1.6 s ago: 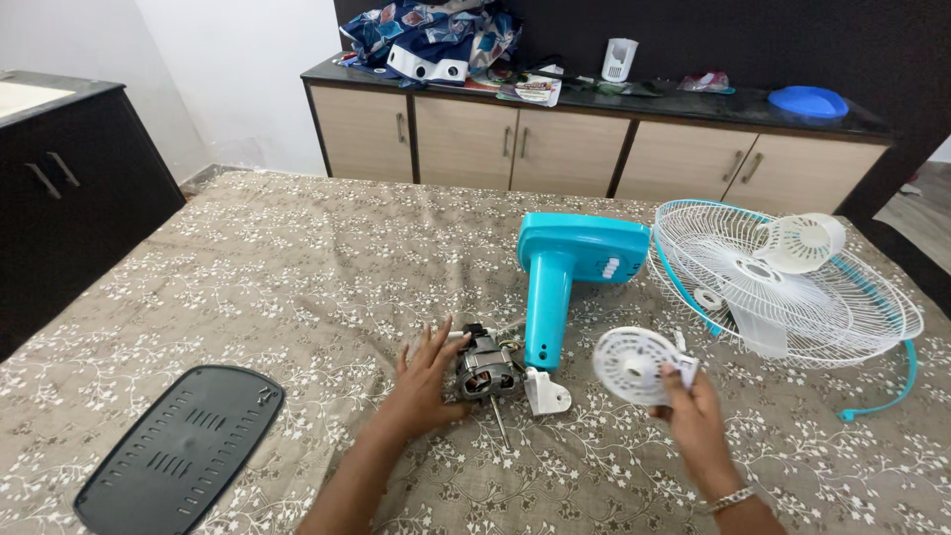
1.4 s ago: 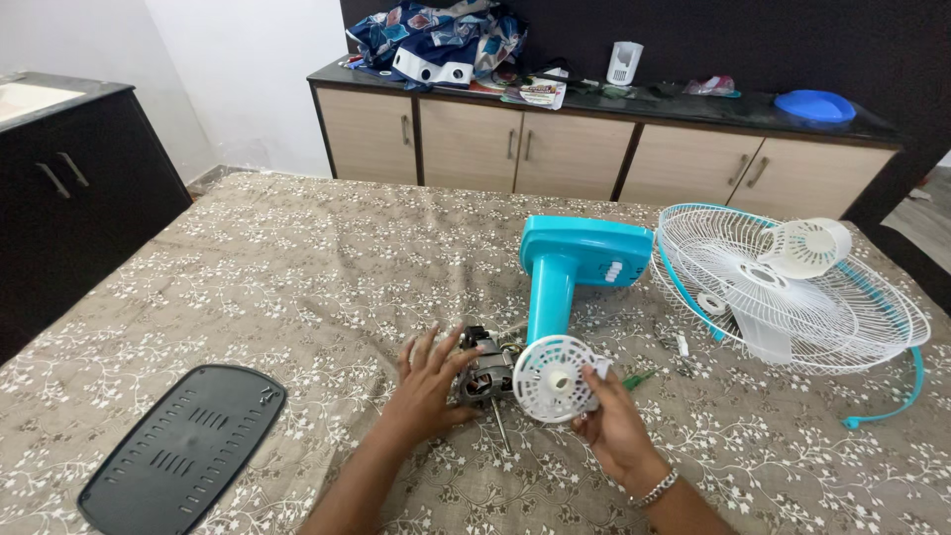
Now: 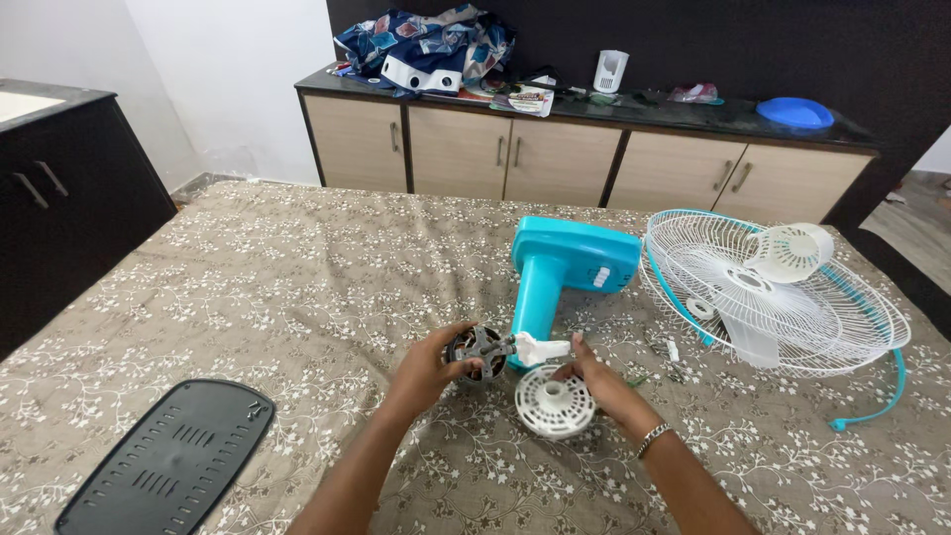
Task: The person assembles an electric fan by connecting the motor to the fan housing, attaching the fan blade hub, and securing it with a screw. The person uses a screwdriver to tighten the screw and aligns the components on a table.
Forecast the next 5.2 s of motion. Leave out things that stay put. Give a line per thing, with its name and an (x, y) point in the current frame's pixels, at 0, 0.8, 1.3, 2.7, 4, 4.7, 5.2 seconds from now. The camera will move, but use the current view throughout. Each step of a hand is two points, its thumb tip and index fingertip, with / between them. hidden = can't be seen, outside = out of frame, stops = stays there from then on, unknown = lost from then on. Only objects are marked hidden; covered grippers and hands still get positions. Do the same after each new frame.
metal fan motor with white bracket: (478, 354) (477, 351) (470, 358) (486, 389) stops
round white perforated motor cover: (554, 400) (541, 362) (535, 363) (603, 437) stops
left hand: (484, 364)/(473, 320) (480, 367)/(471, 324) (469, 373)/(466, 327) (487, 434)/(463, 332) (435, 357)/(438, 356) (429, 341)/(430, 378) (436, 353)/(432, 367)
right hand: (579, 337)/(558, 386) (542, 363)/(551, 333) (545, 349)/(545, 342) (591, 412)/(596, 395) (498, 440)/(502, 466) (495, 421)/(494, 451) (496, 421)/(494, 451)

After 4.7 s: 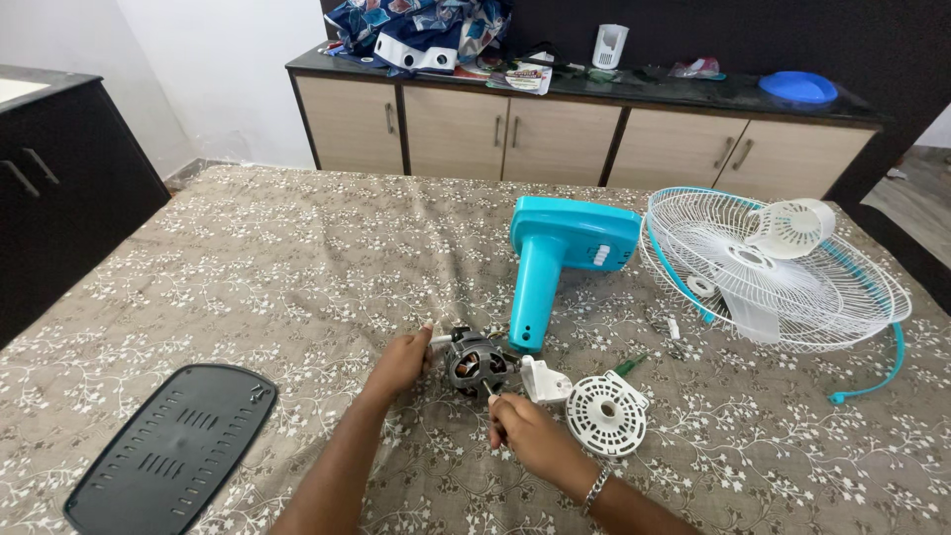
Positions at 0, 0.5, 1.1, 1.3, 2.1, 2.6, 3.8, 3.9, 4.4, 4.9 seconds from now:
metal fan motor with white bracket: (477, 366) (480, 368) (481, 361) (483, 361) (479, 360) (472, 341) (479, 362) (478, 359) (473, 347) (479, 360)
round white perforated motor cover: (606, 415) (606, 415) (606, 415) (606, 415) (606, 415) (600, 408) (472, 360) (473, 356) (470, 329) (476, 329)
left hand: (429, 325)/(431, 361) (436, 337)/(433, 351) (439, 338)/(435, 343) (437, 347)/(432, 340) (469, 393)/(469, 332) (481, 374)/(458, 311) (474, 374)/(446, 321) (475, 376)/(440, 317) (502, 358)/(426, 312) (499, 371)/(426, 323)
right hand: (496, 401)/(496, 431) (497, 401)/(496, 430) (509, 387)/(505, 410) (514, 381)/(513, 401) (542, 363)/(557, 388) (595, 465)/(598, 395) (473, 418)/(511, 353) (495, 403)/(534, 369) (479, 399)/(505, 343) (469, 395)/(509, 332)

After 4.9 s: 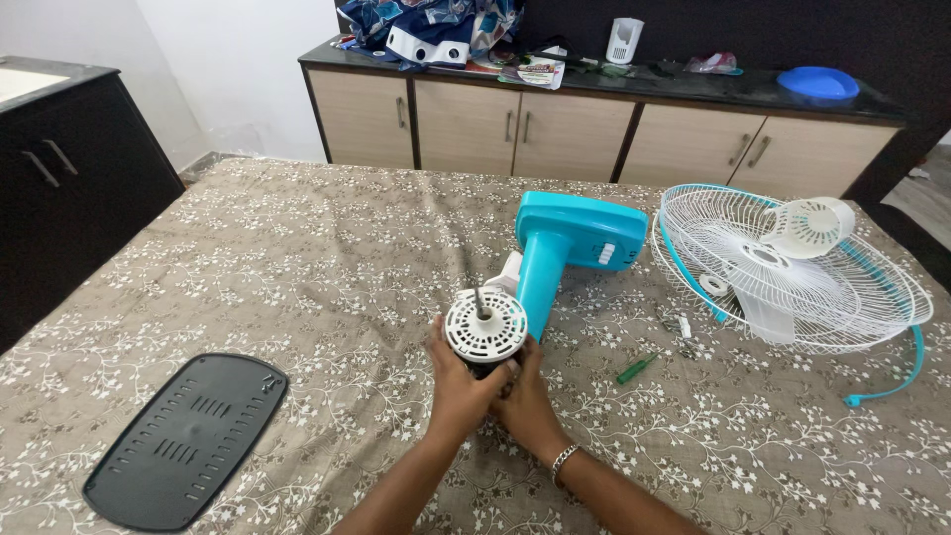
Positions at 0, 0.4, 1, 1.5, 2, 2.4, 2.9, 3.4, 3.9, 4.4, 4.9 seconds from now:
metal fan motor with white bracket: (487, 354) (508, 349) (565, 345) (548, 349) (537, 323) (521, 340) (506, 341) (518, 338) (526, 342) (509, 351) (512, 346)
round white perforated motor cover: (486, 322) (511, 320) (574, 306) (559, 311) (546, 292) (518, 307) (503, 334) (513, 321) (529, 314) (509, 346) (505, 374)
turquoise fan stand: (565, 248) (565, 248) (537, 241) (453, 253) (349, 270) (322, 318) (310, 320) (328, 301) (332, 299) (339, 304) (339, 304)
left hand: (508, 366)/(435, 316) (445, 337)/(438, 317) (480, 312)/(480, 312) (487, 300)/(490, 302) (421, 316)/(418, 297) (406, 333)/(415, 331) (366, 321)/(415, 355) (421, 348)/(392, 337) (409, 342)/(434, 320) (461, 351)/(439, 272) (457, 362)/(444, 335)
right hand: (477, 389)/(518, 327) (478, 360)/(525, 325) (593, 358)/(563, 326) (574, 366)/(566, 322) (544, 336)/(549, 304) (525, 364)/(542, 293) (516, 384)/(522, 303) (515, 372)/(535, 299) (525, 363)/(547, 298) (520, 397)/(518, 319) (520, 369)/(516, 325)

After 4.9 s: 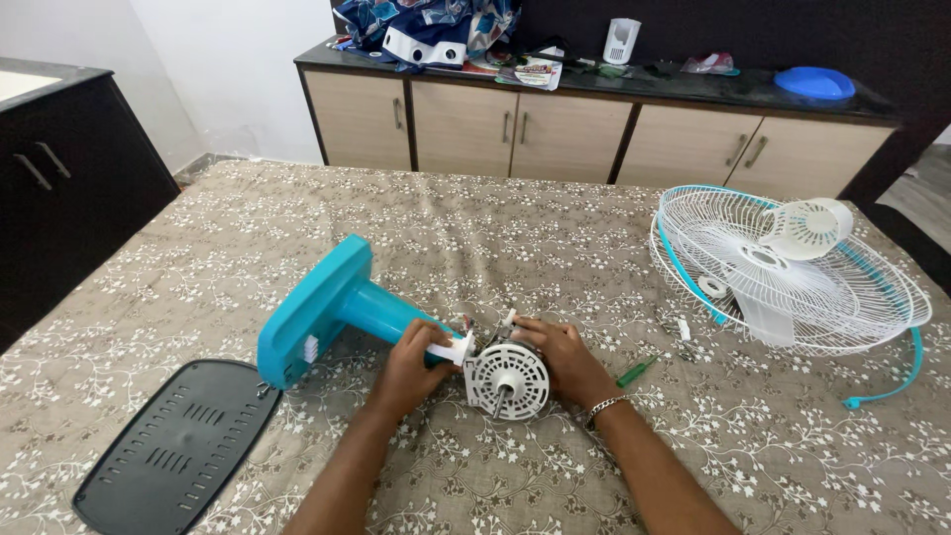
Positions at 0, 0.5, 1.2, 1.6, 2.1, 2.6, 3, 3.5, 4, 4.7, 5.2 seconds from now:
round white perforated motor cover: (507, 380) (517, 377) (510, 383) (519, 380) (528, 384) (530, 348) (521, 347) (518, 362) stops
left hand: (457, 367)/(444, 340) (459, 374)/(457, 349) (453, 372)/(446, 358) (459, 375)/(452, 361) (464, 372)/(469, 348) (464, 338)/(453, 330) (457, 332)/(448, 322) (511, 414)/(515, 333) (515, 381)/(518, 351) (518, 389)/(514, 355) (525, 385)/(517, 351)
right hand: (521, 373)/(517, 329) (526, 380)/(515, 332) (534, 395)/(539, 381) (547, 386)/(544, 376) (557, 373)/(550, 372) (560, 346)/(564, 322) (529, 405)/(546, 321) (505, 386)/(526, 332) (510, 382)/(533, 324) (508, 384)/(529, 328) (510, 380)/(526, 337)

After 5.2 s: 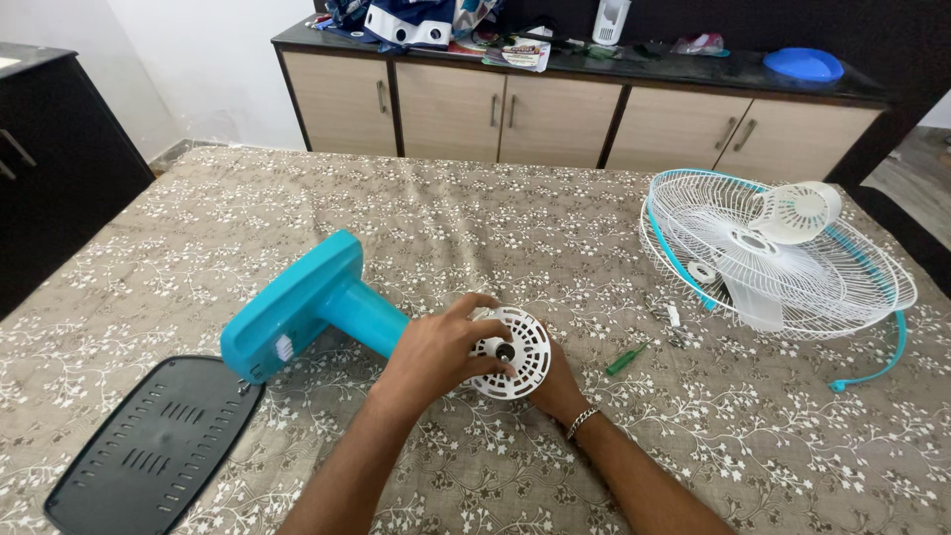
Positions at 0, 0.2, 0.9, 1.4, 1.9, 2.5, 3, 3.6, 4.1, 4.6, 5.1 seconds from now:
left hand: (511, 377)/(503, 342) (508, 375)/(500, 342) (505, 371)/(497, 321) (506, 372)/(494, 310) (508, 371)/(502, 341) (502, 372)/(501, 341) (510, 373)/(501, 340) (508, 361)/(502, 333) (506, 370)/(490, 305) (508, 377)/(491, 308) (509, 379)/(497, 309)

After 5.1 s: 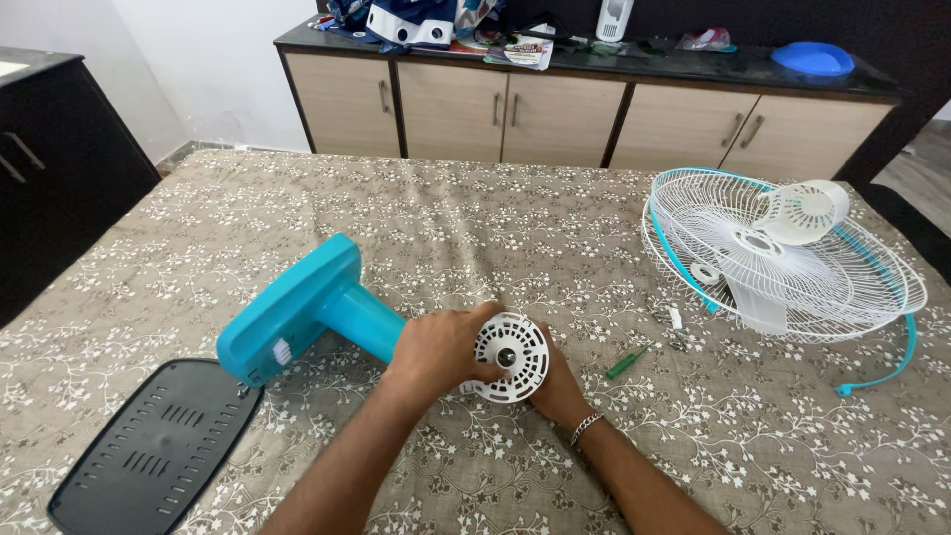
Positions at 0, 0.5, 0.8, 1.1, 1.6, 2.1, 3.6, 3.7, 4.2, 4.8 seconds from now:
small metal screw: hidden hidden hidden hidden hidden (680, 341) (639, 333) (602, 327) (518, 370) (508, 369)
right hand: (498, 380)/(517, 322) (497, 378)/(515, 320) (498, 380)/(517, 324) (496, 380)/(514, 321) (572, 362)/(563, 324) (690, 349)/(690, 338) (637, 341)/(635, 339) (606, 335)/(602, 331) (524, 380)/(519, 370) (512, 384)/(519, 375)

